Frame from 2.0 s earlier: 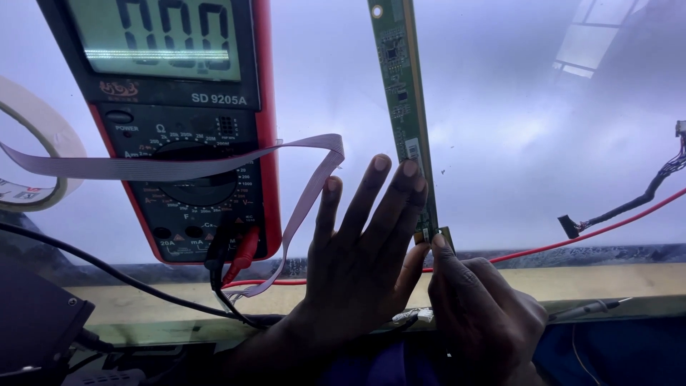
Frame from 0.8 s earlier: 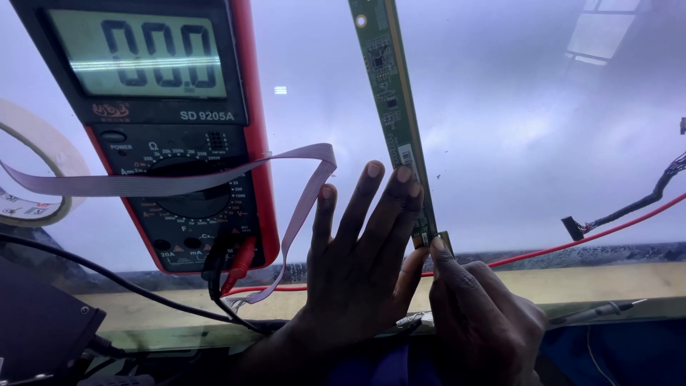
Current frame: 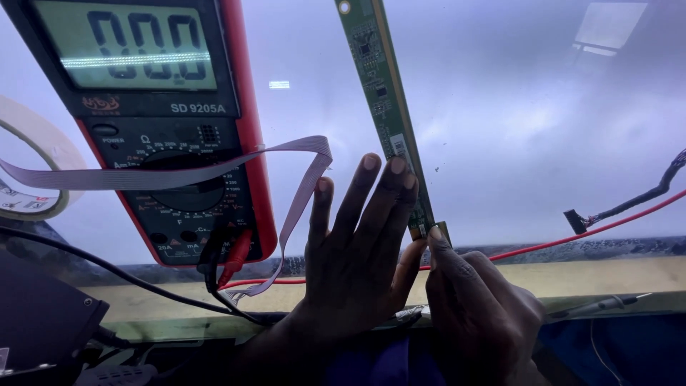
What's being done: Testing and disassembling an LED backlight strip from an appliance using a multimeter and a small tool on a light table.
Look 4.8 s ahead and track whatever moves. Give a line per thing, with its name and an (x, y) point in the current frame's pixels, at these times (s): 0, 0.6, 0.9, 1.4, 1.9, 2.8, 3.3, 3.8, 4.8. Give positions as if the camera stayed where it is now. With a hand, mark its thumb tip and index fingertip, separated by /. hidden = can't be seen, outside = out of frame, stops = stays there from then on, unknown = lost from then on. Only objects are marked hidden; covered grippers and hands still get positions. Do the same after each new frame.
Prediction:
small square metal blade: (441, 231) (441, 233) (440, 224) (440, 222) (438, 219) (437, 214) (452, 233) (447, 240) (448, 237)
right hand: (448, 248)/(435, 236) (446, 245)/(435, 233) (443, 247)/(436, 231) (443, 245)/(435, 231) (441, 242)/(434, 225) (436, 231)/(429, 217) (453, 252)/(449, 238) (447, 257)/(443, 248) (451, 251)/(444, 239)

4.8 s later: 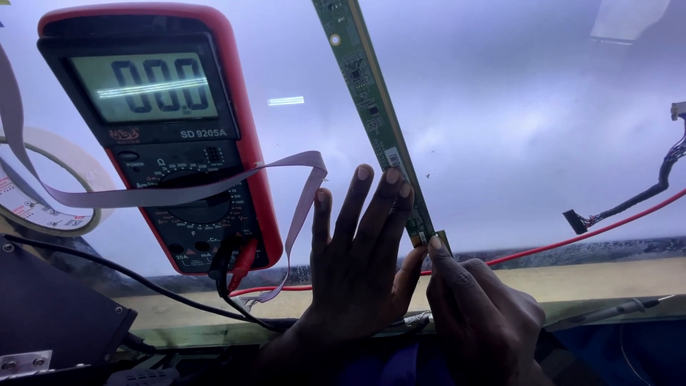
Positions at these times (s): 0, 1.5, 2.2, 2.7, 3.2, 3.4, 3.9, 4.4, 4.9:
small square metal blade: (439, 238) (437, 229) (426, 209) (425, 209) (427, 213) (427, 213) (427, 215) (448, 233) (446, 237)
right hand: (443, 251)/(434, 240) (435, 249)/(430, 234) (426, 233)/(417, 218) (427, 231)/(418, 217) (425, 232)/(417, 218) (426, 233)/(418, 217) (424, 229)/(416, 218) (450, 250)/(443, 238) (448, 257)/(441, 243)

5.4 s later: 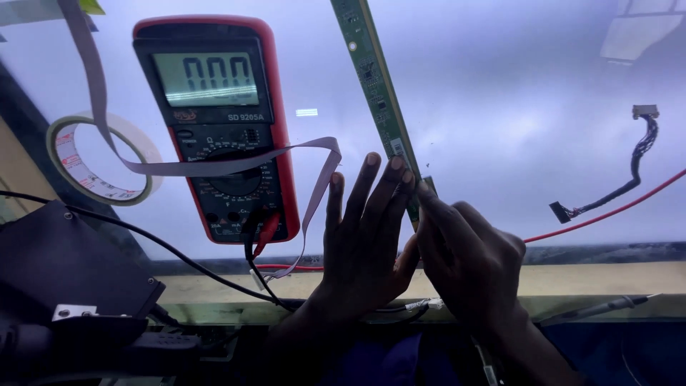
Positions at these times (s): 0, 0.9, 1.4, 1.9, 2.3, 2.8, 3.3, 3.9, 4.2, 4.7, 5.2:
left hand: (424, 226)/(410, 177) (421, 365)/(431, 332) (398, 198)/(416, 131) (390, 159)/(359, 66) (378, 213)/(337, 139) (399, 186)/(349, 95) (348, 139)/(309, 77) (336, 198)/(287, 111) (334, 193)/(287, 111) (333, 195)/(280, 112) (345, 180)/(307, 103)

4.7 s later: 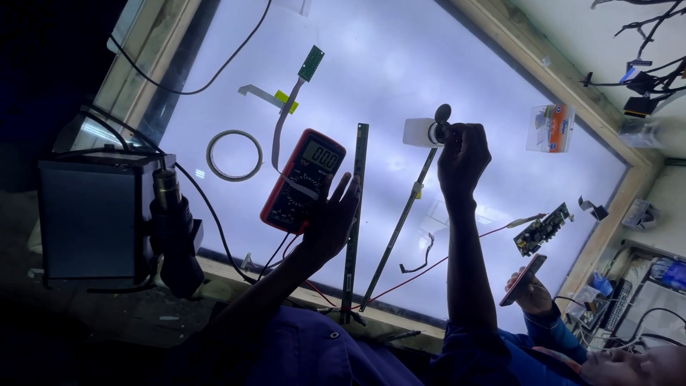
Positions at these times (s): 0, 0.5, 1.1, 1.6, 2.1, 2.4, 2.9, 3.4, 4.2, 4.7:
left hand: (352, 219)/(359, 189) (352, 218)/(358, 189) (351, 216)/(361, 186) (352, 216)/(360, 186) (351, 216)/(359, 186) (351, 214)/(358, 186) (351, 214)/(357, 186) (351, 212)/(357, 185) (355, 217)/(361, 187) (361, 231)/(366, 200)
right hand: (451, 128)/(448, 133) (425, 143)/(421, 148) (441, 126)/(442, 120) (446, 129)/(445, 131) (451, 129)/(447, 137) (391, 157)/(393, 163) (367, 139)/(367, 145) (367, 137)/(365, 144) (369, 147)/(369, 151) (382, 146)/(381, 148)

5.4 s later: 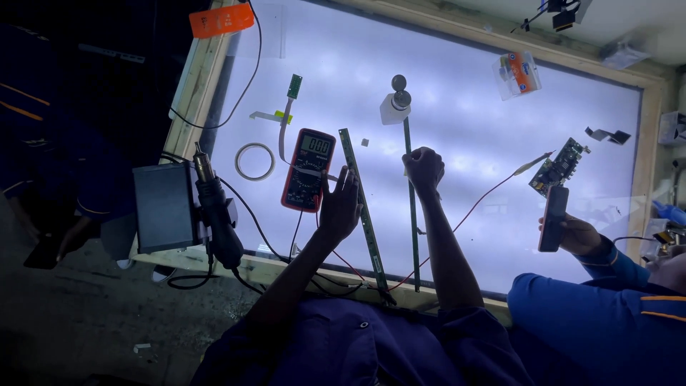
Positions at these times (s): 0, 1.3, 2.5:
long green circuit strip with yellow tape: (412, 195) (381, 211) (389, 224)
left hand: (360, 205)/(357, 178) (369, 223)/(367, 217) (364, 259)/(375, 237)
right hand: (407, 158)/(410, 158) (398, 238)/(377, 234) (402, 251)/(390, 240)

